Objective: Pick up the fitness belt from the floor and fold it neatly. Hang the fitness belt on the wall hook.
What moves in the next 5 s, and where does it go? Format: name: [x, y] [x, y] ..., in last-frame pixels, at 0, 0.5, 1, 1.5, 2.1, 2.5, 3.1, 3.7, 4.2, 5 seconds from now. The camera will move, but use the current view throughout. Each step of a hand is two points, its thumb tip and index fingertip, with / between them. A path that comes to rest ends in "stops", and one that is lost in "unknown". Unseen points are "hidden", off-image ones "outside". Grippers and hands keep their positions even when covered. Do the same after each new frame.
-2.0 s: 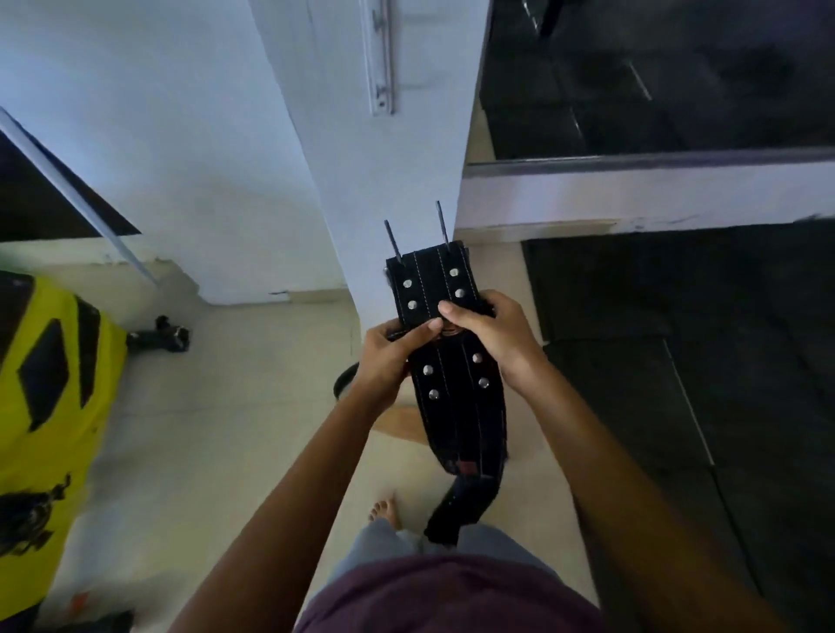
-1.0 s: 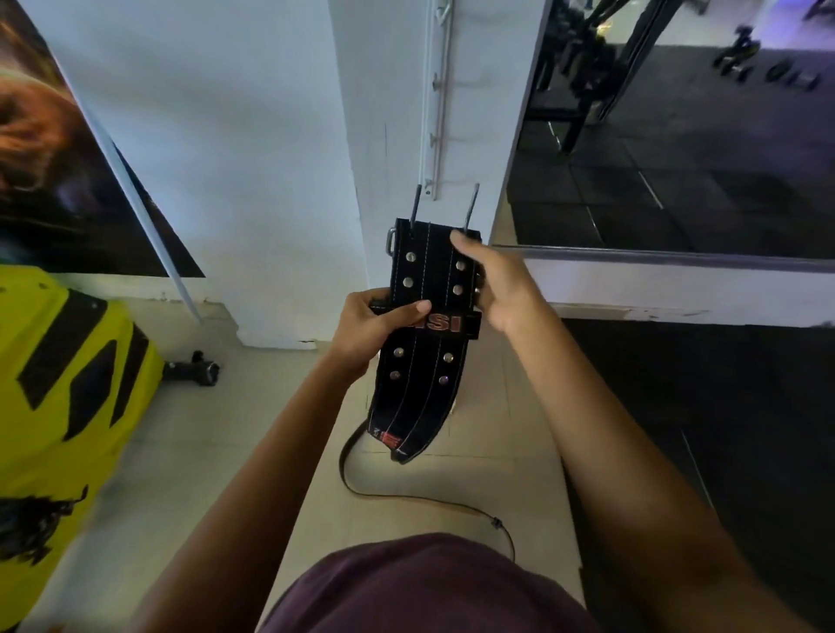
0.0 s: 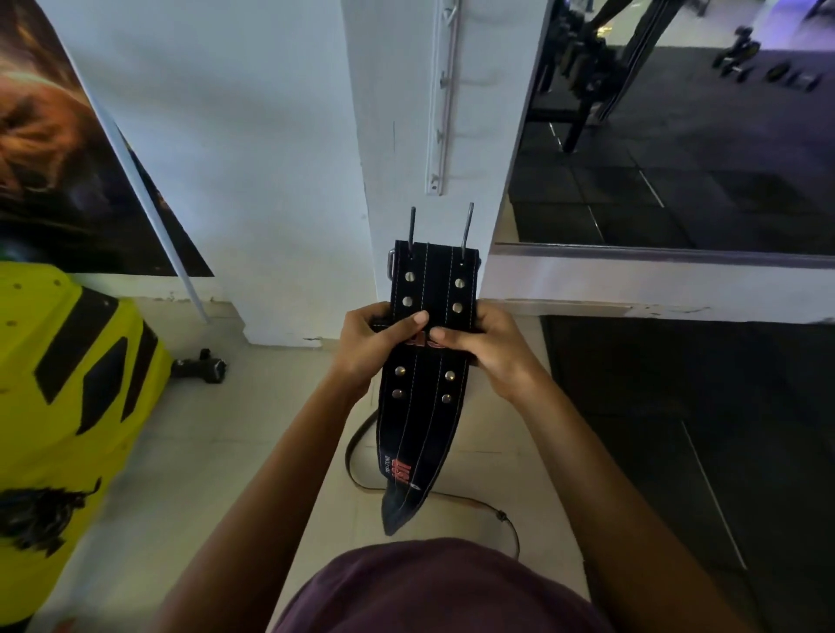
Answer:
wide black USI weightlifting belt: [423, 398] [445, 385] [464, 402] [467, 401] [476, 408] [481, 397] [437, 157] outside outside outside
left hand: [421, 316]/[419, 315] [441, 321]/[442, 312] [451, 352]/[446, 315] [467, 340]/[464, 322] [455, 300]/[453, 295] [457, 270]/[467, 298] outside outside outside [469, 172]/[468, 170]
right hand: [434, 334]/[436, 310] [457, 315]/[461, 292] [472, 319]/[476, 303] [486, 325]/[486, 308] [478, 342]/[473, 324] [495, 269]/[485, 282] outside outside outside [504, 178]/[506, 174]

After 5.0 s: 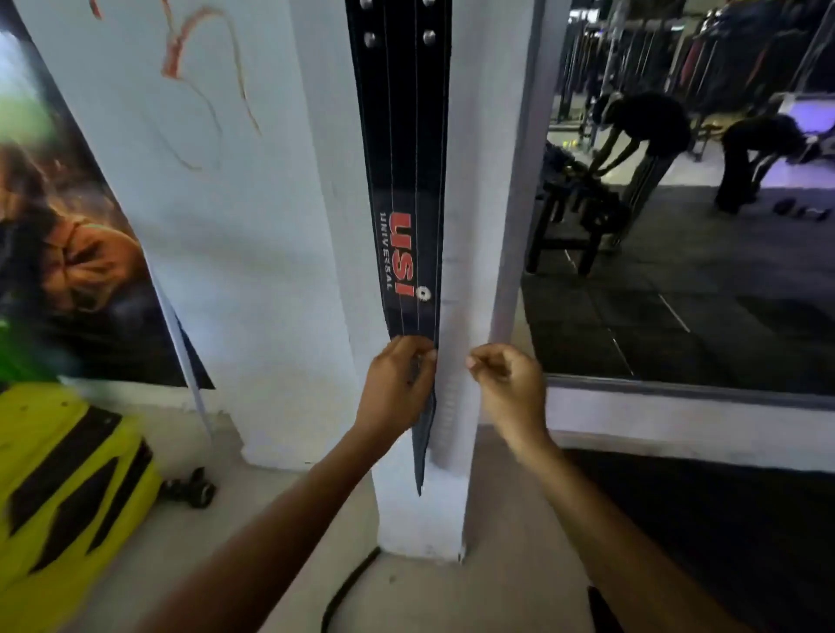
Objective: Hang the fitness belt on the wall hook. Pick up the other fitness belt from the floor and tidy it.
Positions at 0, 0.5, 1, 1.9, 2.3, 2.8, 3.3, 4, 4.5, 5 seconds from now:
black Rishi Fitness belt with tan lining: [347, 587] [347, 587] [347, 587] [347, 587] outside outside outside outside outside outside
left hand: [429, 355]/[430, 351] [461, 617]/[462, 616] outside outside outside outside outside [417, 579]/[435, 605] [362, 557]/[380, 588] [401, 621]/[397, 601]
right hand: [466, 360]/[468, 357] [500, 616]/[499, 611] outside outside outside outside outside outside outside [424, 574]/[417, 544]

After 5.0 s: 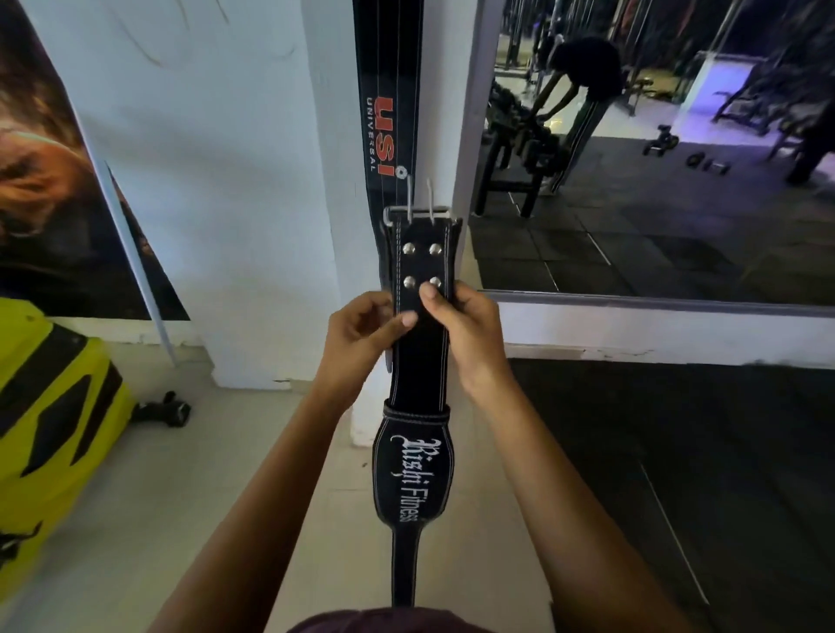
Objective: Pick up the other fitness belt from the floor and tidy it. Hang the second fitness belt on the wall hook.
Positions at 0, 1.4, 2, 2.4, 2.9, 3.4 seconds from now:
black Rishi Fitness belt with tan lining: [414, 457] [403, 461] [376, 329] [394, 74] outside outside
left hand: [411, 317]/[407, 314] [382, 271]/[370, 241] [354, 106]/[327, 53] outside outside outside
right hand: [424, 290]/[417, 286] [402, 280]/[418, 254] [368, 124]/[400, 78] outside outside outside

